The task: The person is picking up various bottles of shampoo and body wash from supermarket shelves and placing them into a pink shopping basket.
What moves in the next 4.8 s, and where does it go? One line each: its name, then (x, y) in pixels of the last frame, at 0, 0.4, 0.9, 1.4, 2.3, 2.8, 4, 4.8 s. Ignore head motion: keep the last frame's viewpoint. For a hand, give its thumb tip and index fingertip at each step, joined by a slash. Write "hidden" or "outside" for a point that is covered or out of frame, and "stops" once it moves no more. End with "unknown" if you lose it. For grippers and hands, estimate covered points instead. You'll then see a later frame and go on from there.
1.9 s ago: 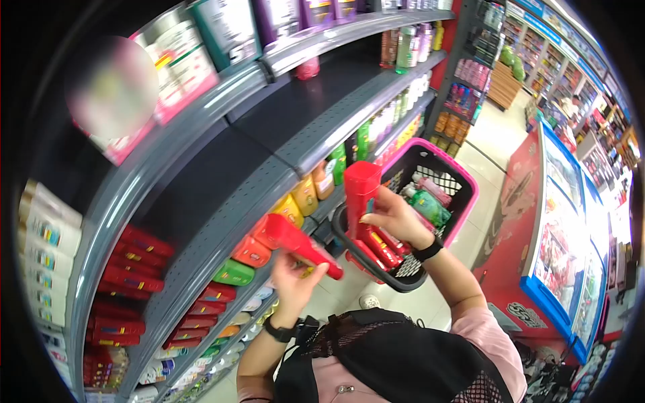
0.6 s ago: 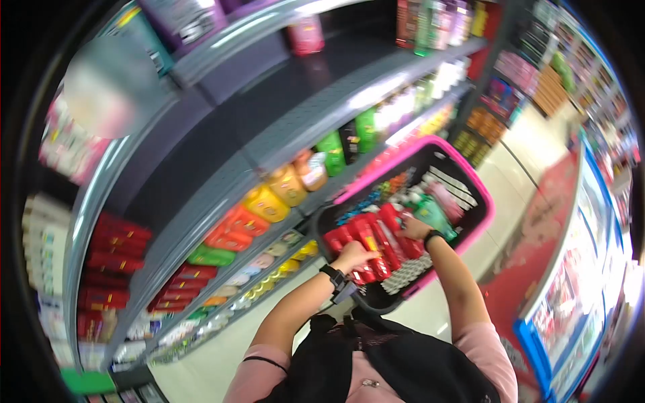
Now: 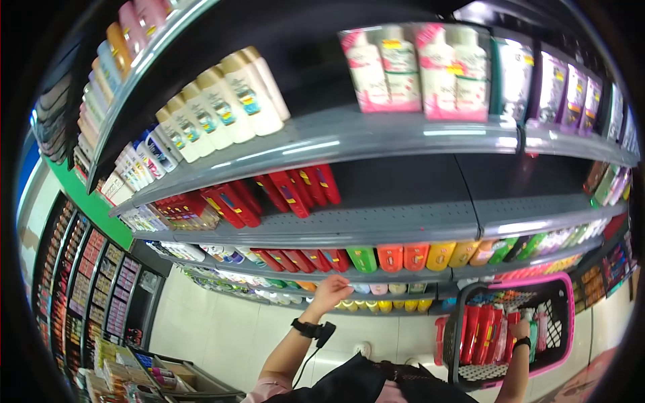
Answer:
red shampoo bottle: (289, 193) (289, 193) (288, 189) (286, 217) (505, 345) (516, 332) (500, 340) (500, 340)
red shampoo bottle: (326, 184) (326, 184) (329, 186) (339, 190) (536, 343) (520, 336) (508, 340) (508, 340)
left hand: (351, 289)/(347, 284) (295, 211)/(274, 202) (301, 200)/(282, 195) (303, 219)/(281, 207) (502, 360)/(503, 349) (517, 344)/(504, 340) (397, 283)/(393, 275) (300, 200)/(285, 186)
right hand: (510, 325)/(520, 322) (362, 226)/(366, 204) (323, 183)/(331, 161) (339, 207)/(342, 185) (534, 348)/(541, 336) (521, 340)/(529, 332) (512, 301)/(520, 285) (298, 189)/(300, 170)

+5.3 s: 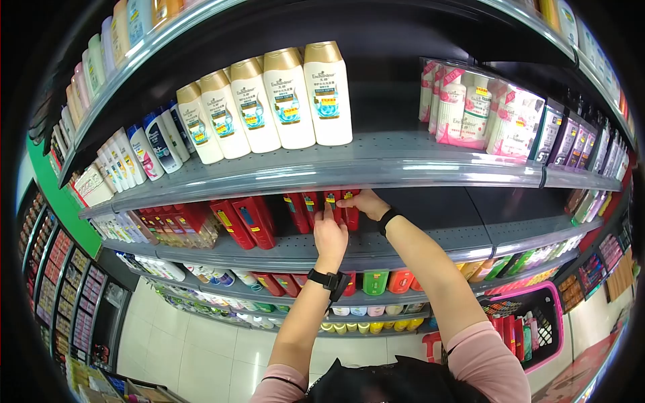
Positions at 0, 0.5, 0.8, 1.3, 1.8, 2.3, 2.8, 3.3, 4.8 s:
red shampoo bottle: (332, 207) (345, 210) (338, 221) (481, 307) (520, 341) (503, 334) (509, 337) (503, 337) (503, 337)
red shampoo bottle: (350, 209) (365, 211) (385, 207) (545, 314) (548, 333) (527, 331) (521, 336) (518, 337) hidden
left hand: (339, 220)/(325, 201) (354, 215)/(335, 198) (364, 229)/(342, 213) (490, 329)/(495, 302) (531, 341)/(525, 343) (516, 336)/(500, 331) (514, 336)/(502, 341) (512, 330)/(501, 337) (279, 317)/(274, 314)
right hand: (339, 204)/(339, 188) (360, 220)/(355, 204) (388, 232)/(386, 214) (536, 329)/(540, 314) (547, 340)/(551, 331) (529, 337)/(529, 331) (523, 340)/(523, 334) (519, 337)/(525, 329) (321, 221)/(333, 193)

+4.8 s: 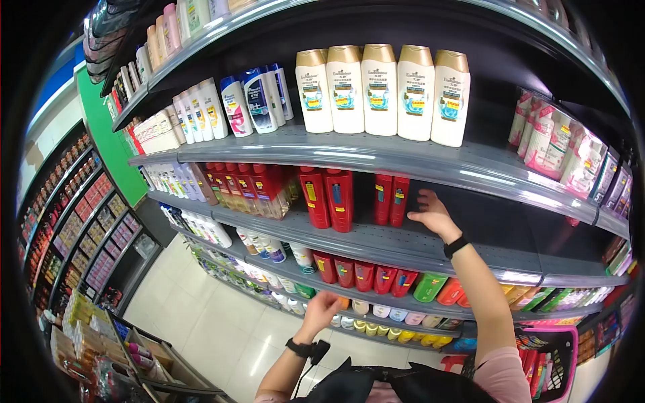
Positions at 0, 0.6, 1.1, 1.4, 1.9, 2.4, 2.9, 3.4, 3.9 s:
red pump bottle with blue label: (340, 200) (340, 200) (340, 194) (339, 193) (342, 196) (335, 229) (491, 313) (524, 372) (522, 369)
red shampoo bottle: (399, 201) (399, 201) (399, 202) (408, 202) (430, 219) (440, 240) (531, 325) (543, 402) (542, 375)
left hand: (340, 302)/(335, 299) (358, 210)/(332, 195) (353, 208)/(326, 194) (353, 204)/(325, 194) (354, 206)/(328, 197) (356, 233)/(320, 221) (488, 331)/(484, 293) (523, 378)/(520, 372) (526, 368)/(520, 363)
right hand: (409, 216)/(421, 192) (399, 203)/(406, 187) (394, 200)/(401, 192) (402, 202)/(408, 193) (425, 232)/(428, 223) (434, 257)/(433, 232) (522, 337)/(526, 320) (549, 398)/(547, 398) (542, 372)/(541, 374)

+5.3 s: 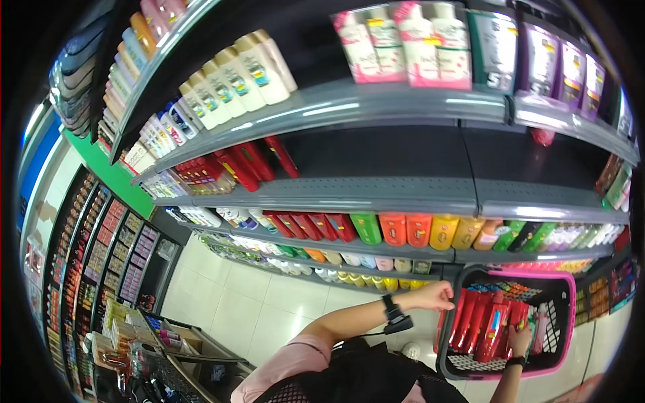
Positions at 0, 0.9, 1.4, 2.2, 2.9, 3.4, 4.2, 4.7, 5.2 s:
red pump bottle with yellow label: (238, 170) (238, 170) (229, 173) (222, 221) (386, 286) (518, 339) (538, 331) stops
red pump bottle with green label: (256, 160) (256, 160) (256, 160) (254, 191) (471, 314) (556, 363) (545, 329) (538, 330) (540, 328)
left hand: (452, 307)/(450, 298) (247, 186)/(227, 180) (243, 181)/(226, 176) (241, 217)/(220, 200) (391, 319)/(403, 284) (522, 346)/(520, 342) (546, 340)/(536, 334) (541, 339)/(530, 323) (544, 343)/(537, 336)
right hand: (512, 330)/(529, 321) (264, 209)/(271, 186) (246, 163)/(263, 143) (249, 202)/(248, 179) (447, 330)/(478, 305) (557, 362)/(567, 353) (542, 329)/(547, 328) (538, 331)/(539, 330) (543, 324)/(542, 331)

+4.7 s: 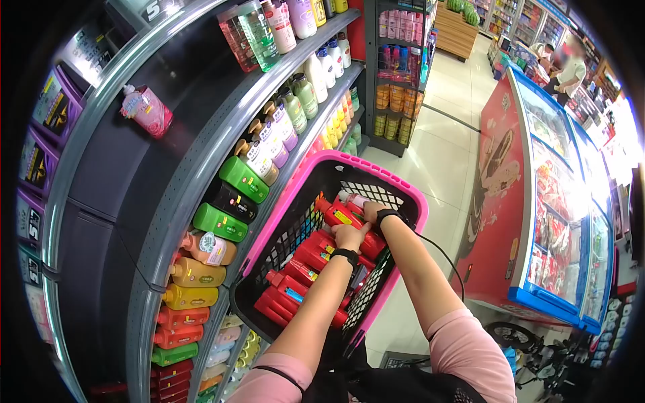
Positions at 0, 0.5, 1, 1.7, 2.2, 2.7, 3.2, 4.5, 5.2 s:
red pump bottle with yellow label: (353, 228) (346, 239) hidden hidden hidden hidden hidden hidden hidden
red pump bottle with green label: (365, 213) (359, 214) (364, 204) hidden hidden hidden hidden hidden outside
left hand: (370, 223)/(341, 232) (366, 235)/(356, 234) (214, 391)/(214, 378) outside unknown
right hand: (362, 216)/(365, 211) (353, 213)/(364, 212) (360, 208)/(365, 188) outside outside outside unknown

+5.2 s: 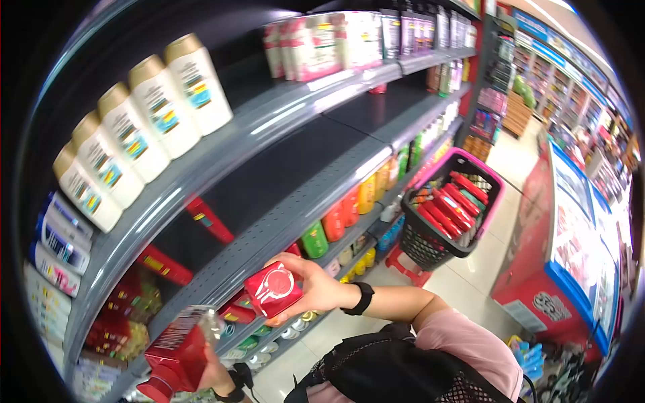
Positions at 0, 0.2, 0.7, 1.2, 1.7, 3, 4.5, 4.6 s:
red and clear square pump bottle: (183, 350) (262, 296) (448, 191) (473, 185) (468, 191) (471, 178) hidden hidden
red and clear square pump bottle: (273, 290) (351, 246) (477, 173) (477, 172) (470, 182) (471, 178) hidden hidden
left hand: (204, 341)/(173, 344) (289, 303)/(232, 297) (457, 193)/(439, 186) (478, 178)/(461, 181) (471, 184)/(455, 185) (475, 181)/(472, 184) (152, 368)/(143, 370) (130, 360)/(119, 362)
right hand: (280, 321)/(264, 270) (351, 270)/(350, 225) (477, 173)/(479, 159) (475, 168)/(476, 164) (469, 179)/(469, 173) (473, 175)/(474, 176) (167, 360)/(156, 345) (136, 351)/(129, 331)

